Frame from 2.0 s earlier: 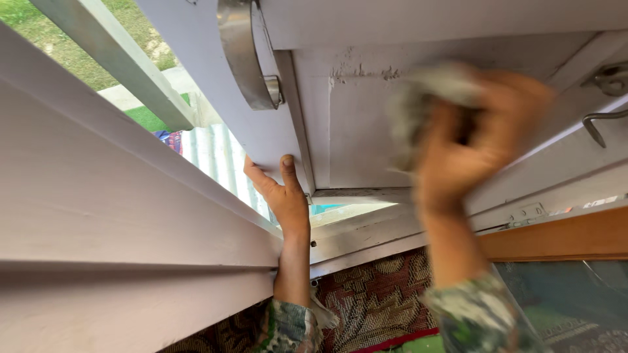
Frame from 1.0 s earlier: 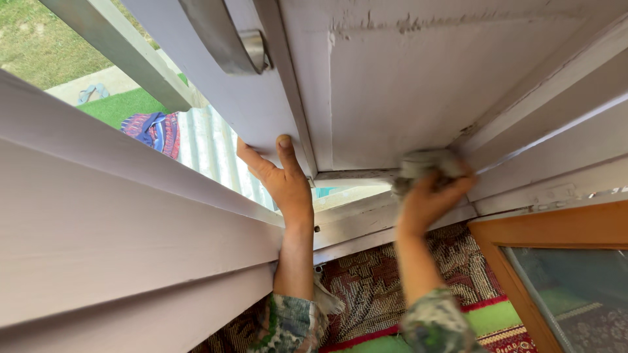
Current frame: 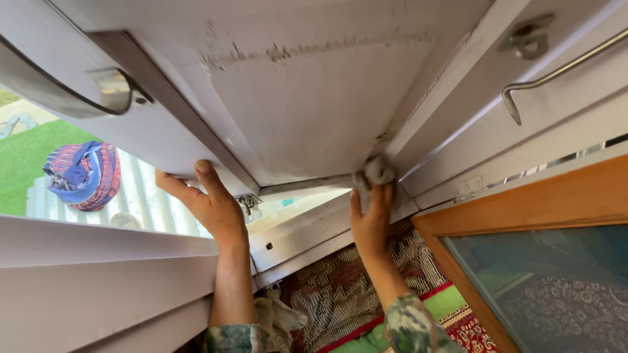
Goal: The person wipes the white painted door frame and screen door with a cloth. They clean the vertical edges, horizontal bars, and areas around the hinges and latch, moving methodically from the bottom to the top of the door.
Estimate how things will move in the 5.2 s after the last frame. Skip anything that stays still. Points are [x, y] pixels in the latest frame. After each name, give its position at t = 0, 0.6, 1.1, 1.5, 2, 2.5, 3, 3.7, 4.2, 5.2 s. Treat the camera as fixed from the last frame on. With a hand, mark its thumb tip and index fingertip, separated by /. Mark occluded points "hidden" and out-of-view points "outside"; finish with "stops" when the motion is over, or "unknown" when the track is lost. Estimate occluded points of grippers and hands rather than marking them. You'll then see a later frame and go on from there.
grey cleaning cloth: [375, 174] [418, 146] [421, 138] [396, 163] [317, 201] [352, 196] [381, 229] hidden hidden hidden
white door with patterned glass panes: [309, 93] [304, 93] [302, 92] [315, 94] [321, 90] [342, 58] [342, 58] outside hidden hidden
left hand: [201, 163]/[169, 155] [206, 163]/[171, 154] [207, 164]/[172, 155] [210, 162]/[178, 155] [212, 164]/[176, 157] [332, 228]/[296, 211] [351, 244]/[343, 204] unknown
right hand: [351, 189]/[366, 167] [381, 162]/[414, 133] [409, 163]/[433, 126] [365, 181]/[381, 148] [276, 224]/[275, 205] [351, 210]/[366, 197] [376, 225]/[395, 197] unknown

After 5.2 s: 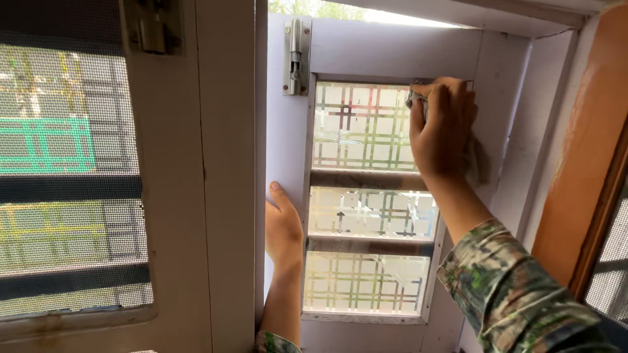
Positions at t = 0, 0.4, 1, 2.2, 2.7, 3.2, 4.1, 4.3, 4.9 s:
grey cleaning cloth: [471, 147] [371, 156] [435, 114] [386, 186] [373, 228] [432, 165] [435, 116] [436, 129] [421, 137]
white door with patterned glass panes: [371, 226] [363, 226] [367, 230] [374, 237] [379, 214] [373, 235] [372, 239] stops
left hand: [273, 185]/[258, 191] [275, 187]/[261, 193] [273, 189]/[265, 198] [276, 195]/[272, 197] [276, 195]/[272, 199] [277, 198]/[267, 197] [277, 200]/[264, 207] [277, 200]/[259, 204] [279, 200]/[276, 212]
right hand: [415, 98]/[422, 91] [315, 120]/[315, 109] [431, 112]/[441, 106] [319, 182]/[340, 171] [314, 204]/[309, 196] [409, 119]/[396, 105] [432, 130]/[432, 121] [433, 139]/[434, 127] [415, 160]/[418, 133]

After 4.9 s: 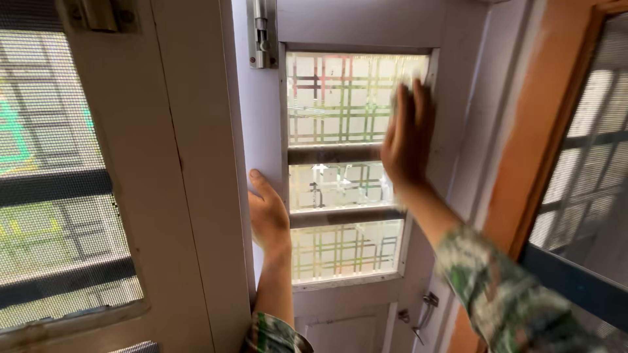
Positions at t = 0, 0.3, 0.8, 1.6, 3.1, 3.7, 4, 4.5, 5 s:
grey cleaning cloth: [398, 98] [310, 178] [389, 130] [403, 81] [304, 45] [318, 52] [405, 76] [388, 224] [425, 102]
white door with patterned glass panes: [348, 204] [354, 205] [338, 204] [346, 204] [330, 205] [334, 206] [341, 205] [339, 209] [337, 212]
left hand: [255, 173]/[254, 186] [255, 172]/[246, 177] [253, 175]/[241, 178] [250, 174]/[231, 178] [251, 177]/[245, 180] [252, 176]/[243, 175] [250, 176]/[236, 180] stops
right hand: [393, 122]/[395, 94] [302, 212]/[298, 184] [387, 147]/[388, 126] [400, 101]/[412, 61] [293, 86]/[284, 46] [308, 93]/[298, 53] [395, 95]/[396, 51] [384, 231]/[391, 202] [427, 89]/[428, 64]

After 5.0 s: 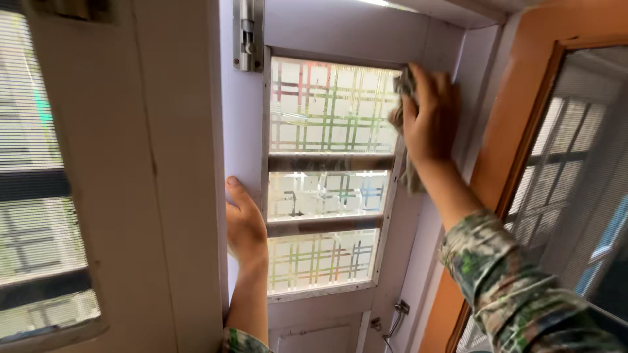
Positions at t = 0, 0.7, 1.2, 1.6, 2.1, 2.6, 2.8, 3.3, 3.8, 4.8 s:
grey cleaning cloth: [402, 113] [385, 272] [386, 158] [344, 321] [321, 166] [295, 211] [303, 223] [328, 294] [354, 345] [353, 244]
white door with patterned glass panes: [326, 211] [319, 221] [316, 211] [313, 222] [300, 213] [404, 234] [404, 234] [404, 234] [404, 234] [312, 256]
left hand: [232, 178]/[218, 182] [232, 181]/[225, 184] [228, 180]/[225, 185] [231, 180]/[226, 180] [231, 183]/[225, 182] [308, 211]/[292, 192] [285, 206]/[275, 197] [310, 271]/[309, 260] [307, 341]/[286, 319] [262, 348]/[263, 350]
right hand: [404, 100]/[406, 78] [384, 240]/[381, 223] [384, 140]/[390, 136] [350, 263]/[348, 262] [320, 168]/[317, 147] [304, 221]/[302, 196] [345, 208]/[348, 171] [385, 268]/[376, 261] [366, 315]/[368, 301] [313, 266]/[332, 238]

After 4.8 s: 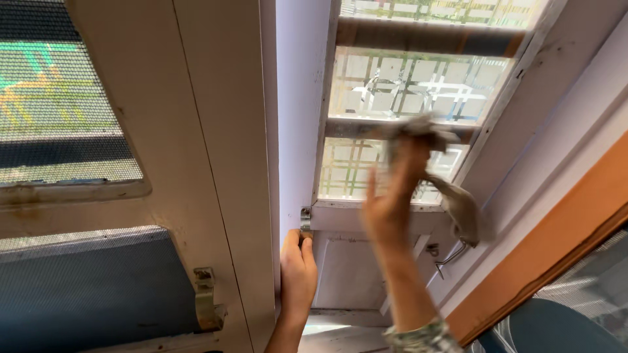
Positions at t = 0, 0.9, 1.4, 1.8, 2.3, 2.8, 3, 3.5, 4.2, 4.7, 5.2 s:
grey cleaning cloth: [432, 152] [362, 194] [403, 160] [427, 150] [423, 144] [419, 87] [440, 70] outside outside [408, 46] [470, 14]
white door with patterned glass panes: [378, 152] [391, 144] [398, 111] [399, 112] [403, 104] [426, 101] [365, 123] [393, 104] [393, 116] [367, 143] [390, 122]
left hand: [307, 240]/[307, 241] [308, 235]/[292, 218] [288, 158]/[263, 153] [319, 153]/[295, 149] [313, 168]/[308, 176] [271, 114]/[258, 110] [269, 112]/[256, 108] [271, 104]/[254, 101] [269, 99]/[250, 111] [266, 101]/[267, 118] [267, 101]/[272, 121]
right hand: [374, 171]/[406, 141] [344, 213]/[359, 183] [352, 164]/[366, 128] [411, 166]/[413, 135] [429, 156]/[429, 117] [351, 103]/[374, 41] [369, 102]/[397, 39] outside outside [335, 58]/outside [408, 42]/[412, 8]

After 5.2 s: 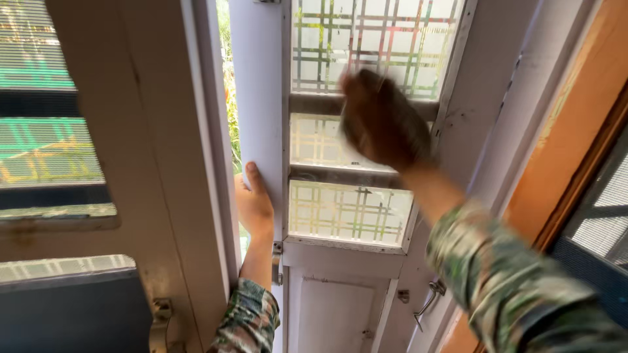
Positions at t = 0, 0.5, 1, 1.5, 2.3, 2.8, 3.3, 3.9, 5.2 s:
grey cleaning cloth: [388, 103] [399, 144] [417, 111] [323, 22] [466, 59] [424, 217] [379, 346] outside [334, 326]
white door with patterned glass panes: [351, 178] [341, 186] [351, 175] [325, 159] [352, 164] [356, 187] [360, 208] [349, 239] [341, 230]
left hand: [251, 165]/[258, 180] [253, 169]/[260, 185] [249, 162]/[250, 171] [247, 163]/[245, 168] [246, 163]/[250, 167] [257, 184]/[258, 185] [307, 283]/[277, 268] [288, 310]/[285, 290] [331, 321]/[337, 308]
right hand: [349, 122]/[347, 101] [358, 133]/[355, 102] [375, 108]/[357, 83] [285, 24]/outside [410, 66]/[433, 8] [396, 211]/[398, 179] [404, 328]/[404, 300] outside [347, 323]/[339, 310]

